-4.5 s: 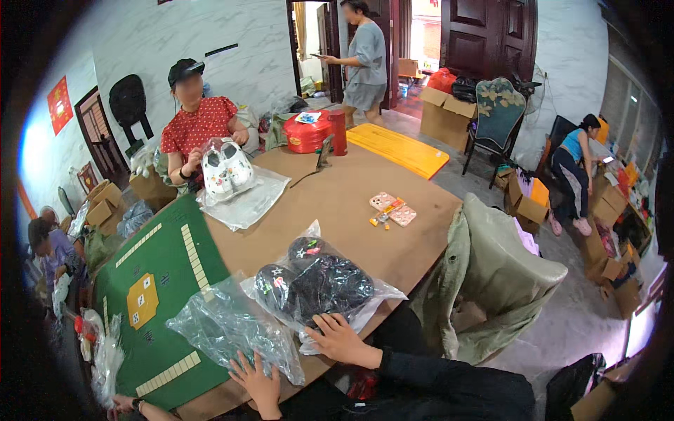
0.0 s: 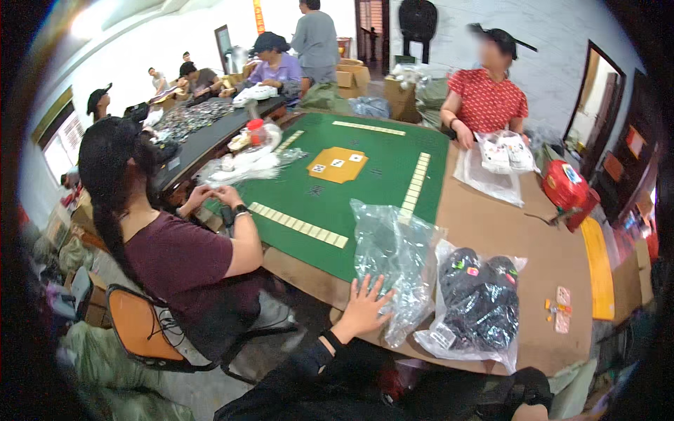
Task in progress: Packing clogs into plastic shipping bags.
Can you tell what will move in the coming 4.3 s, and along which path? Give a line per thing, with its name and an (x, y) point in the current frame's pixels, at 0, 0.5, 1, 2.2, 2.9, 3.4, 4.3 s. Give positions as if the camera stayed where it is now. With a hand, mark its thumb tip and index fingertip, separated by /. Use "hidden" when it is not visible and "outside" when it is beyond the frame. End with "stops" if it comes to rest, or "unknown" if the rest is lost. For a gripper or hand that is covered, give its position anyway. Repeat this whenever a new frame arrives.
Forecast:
left hand: (390, 312)/(393, 289) (388, 313)/(391, 290) (386, 314)/(390, 291) (402, 299)/(399, 280) (385, 330)/(387, 306) (388, 335)/(392, 312) (382, 330)/(387, 307)

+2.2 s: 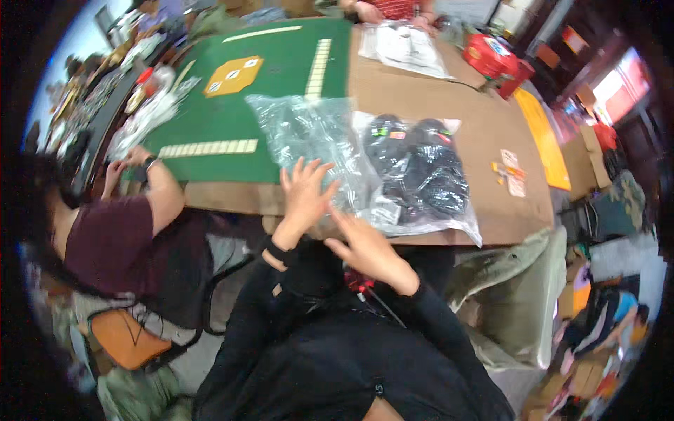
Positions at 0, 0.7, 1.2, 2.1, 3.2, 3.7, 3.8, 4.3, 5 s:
left hand: (337, 185)/(329, 165) (333, 224)/(327, 197) (339, 228)/(334, 202) (330, 224)/(327, 198) (325, 223)/(320, 199) (331, 223)/(320, 202) (330, 224)/(321, 201) (331, 228)/(326, 203) (344, 227)/(337, 203)
right hand: (331, 243)/(332, 207) (413, 226)/(399, 237) (393, 220)/(384, 232) (382, 213)/(365, 232) (373, 212)/(362, 223) (373, 216)/(365, 223) (374, 216)/(365, 225) (374, 220)/(363, 229) unknown

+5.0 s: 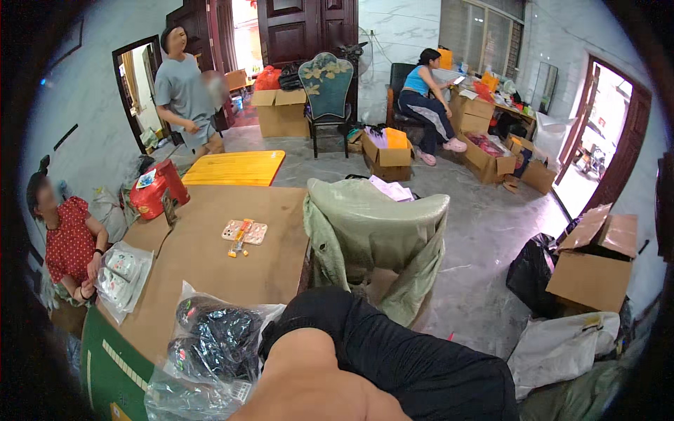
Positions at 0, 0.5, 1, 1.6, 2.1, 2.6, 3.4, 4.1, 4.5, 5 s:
left hand: (265, 410)/(243, 410) (260, 413)/(237, 413) (263, 416)/(240, 414) outside (260, 420)/(239, 420) (258, 415)/(237, 415) (257, 415)/(236, 416) (257, 418)/(235, 420) stops
right hand: outside outside outside outside outside outside outside (239, 418)/(209, 402) (246, 389)/(222, 365) (244, 387)/(222, 366)

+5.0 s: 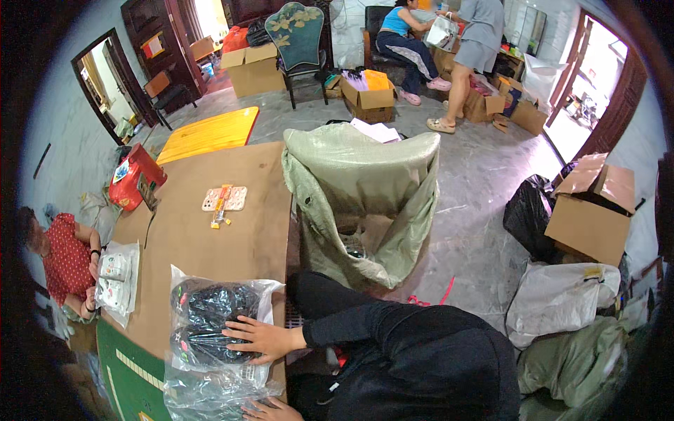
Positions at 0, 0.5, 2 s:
right hand: (253, 363)/(227, 346) (253, 363)/(226, 346) (151, 319)/(116, 281)

